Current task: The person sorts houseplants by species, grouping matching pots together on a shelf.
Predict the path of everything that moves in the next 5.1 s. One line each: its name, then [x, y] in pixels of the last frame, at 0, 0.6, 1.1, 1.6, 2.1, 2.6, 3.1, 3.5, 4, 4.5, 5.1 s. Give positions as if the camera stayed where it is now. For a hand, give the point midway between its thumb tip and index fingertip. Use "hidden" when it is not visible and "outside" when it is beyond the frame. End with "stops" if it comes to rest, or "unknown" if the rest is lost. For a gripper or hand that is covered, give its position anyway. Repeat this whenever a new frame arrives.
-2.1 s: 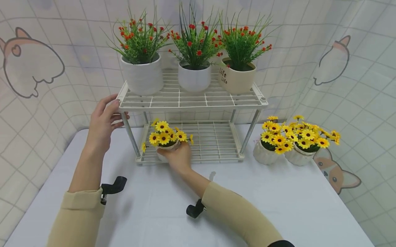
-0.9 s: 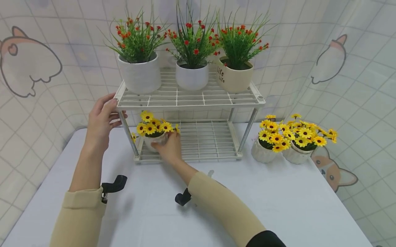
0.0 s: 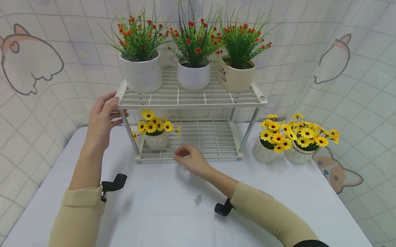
white pot of yellow sunflowers: [271, 141] [271, 141] [271, 141] [271, 141] [272, 141] [271, 144] [268, 156] [252, 160] [226, 146] [206, 135] [197, 131]
right hand: [175, 154] [214, 160] [255, 155] [269, 149] [268, 141] [266, 145] [262, 155] [244, 161] [220, 148] [202, 138] [196, 133]

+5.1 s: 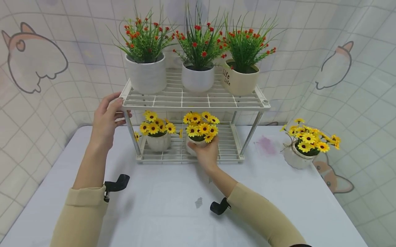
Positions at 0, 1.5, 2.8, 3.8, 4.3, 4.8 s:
white sunflower pot with twine: [306, 146] [306, 146] [306, 145] [305, 146] [300, 150] [286, 151]
right hand: [198, 135] [220, 157] [301, 151] [299, 148] [296, 153] [283, 154]

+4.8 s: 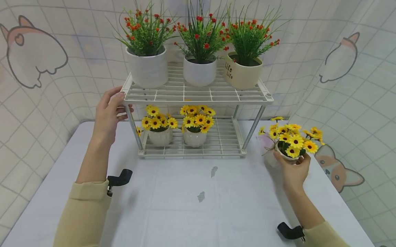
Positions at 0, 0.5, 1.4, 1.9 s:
white sunflower pot with twine: [289, 145] [270, 151] [234, 142] [227, 133]
right hand: [285, 149] [266, 152] [231, 145] [226, 135]

